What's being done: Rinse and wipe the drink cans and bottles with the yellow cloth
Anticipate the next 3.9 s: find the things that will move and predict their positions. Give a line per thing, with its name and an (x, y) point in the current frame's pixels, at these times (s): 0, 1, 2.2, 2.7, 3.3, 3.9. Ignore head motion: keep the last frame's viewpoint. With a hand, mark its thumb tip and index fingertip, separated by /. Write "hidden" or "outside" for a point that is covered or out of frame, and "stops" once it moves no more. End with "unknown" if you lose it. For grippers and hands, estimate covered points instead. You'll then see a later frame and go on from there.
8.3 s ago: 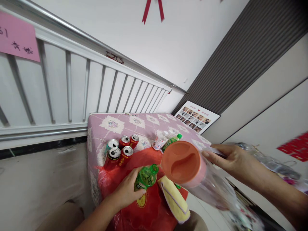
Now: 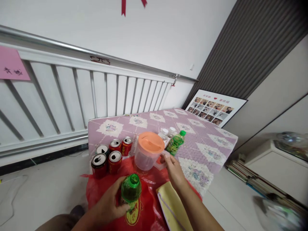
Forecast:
green bottle cap: hidden (184, 196) (147, 183) (134, 184) stops
left hand: (128, 204)/(131, 179) (131, 204)/(127, 180) (132, 205)/(130, 180) (133, 205)/(130, 180) (133, 206)/(130, 179) (133, 208)/(131, 178)
right hand: (165, 154)/(162, 159) (182, 196)/(180, 187) (146, 180)/(145, 170) (133, 184)/(135, 177) (135, 187)/(135, 184) (139, 185)/(129, 185)

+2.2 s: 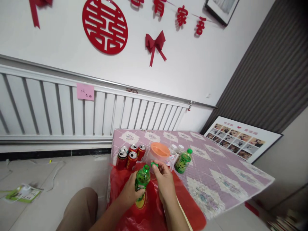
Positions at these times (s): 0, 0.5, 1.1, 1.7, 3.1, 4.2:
green bottle cap: (154, 165) (146, 166) stops
right hand: (153, 164)/(153, 162) (145, 166)/(147, 166) (146, 170)/(146, 169) (148, 170)/(143, 169) (145, 168)/(143, 158) (146, 169)/(147, 162)

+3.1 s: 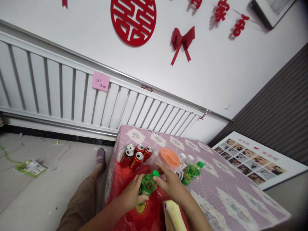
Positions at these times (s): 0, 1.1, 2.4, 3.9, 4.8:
yellow cloth: (174, 217) (174, 217) (187, 220) (159, 207) (162, 208)
left hand: (144, 199)/(148, 178) (145, 198)/(148, 177) (145, 199)/(145, 173) (144, 193)/(148, 172) (147, 192)/(147, 171)
right hand: (154, 176)/(153, 164) (155, 177)/(156, 168) (180, 211)/(186, 197) (156, 200)/(163, 188) (158, 205)/(163, 190)

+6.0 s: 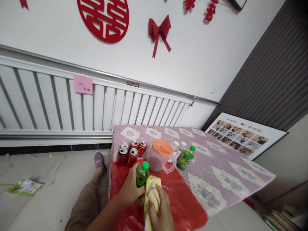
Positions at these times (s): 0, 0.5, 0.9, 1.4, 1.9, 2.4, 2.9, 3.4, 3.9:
green bottle cap: (145, 166) (146, 168) (146, 168) (144, 166) (145, 168) (144, 167) (140, 167) stops
yellow cloth: (152, 198) (145, 190) (151, 194) (150, 199) (147, 200) (149, 193) (147, 201) (145, 206) (148, 190)
left hand: (142, 186)/(139, 163) (143, 187)/(140, 168) (140, 187)/(139, 168) (141, 184)/(136, 166) (140, 188)/(138, 166) (141, 188)/(139, 166) (138, 189)/(141, 167) (137, 189)/(143, 170) (139, 180)/(137, 166)
right hand: (154, 202)/(154, 185) (147, 205)/(144, 186) (153, 189)/(158, 177) (152, 198)/(156, 183) (148, 199)/(155, 183) (150, 188)/(156, 172) (149, 195)/(154, 177) (145, 198)/(149, 179) (150, 187)/(153, 167)

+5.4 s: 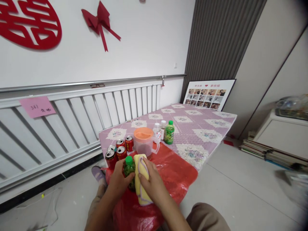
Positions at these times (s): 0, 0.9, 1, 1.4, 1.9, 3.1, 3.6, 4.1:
yellow cloth: (142, 179) (142, 177) (141, 178) (145, 187) (145, 192) (142, 175) (146, 191) (142, 177)
right hand: (142, 174)/(142, 157) (142, 173)/(141, 156) (142, 173)/(141, 157) (143, 179)/(144, 163) (144, 184)/(144, 169) (140, 174)/(141, 158) (144, 181)/(143, 167) (142, 171)/(141, 157)

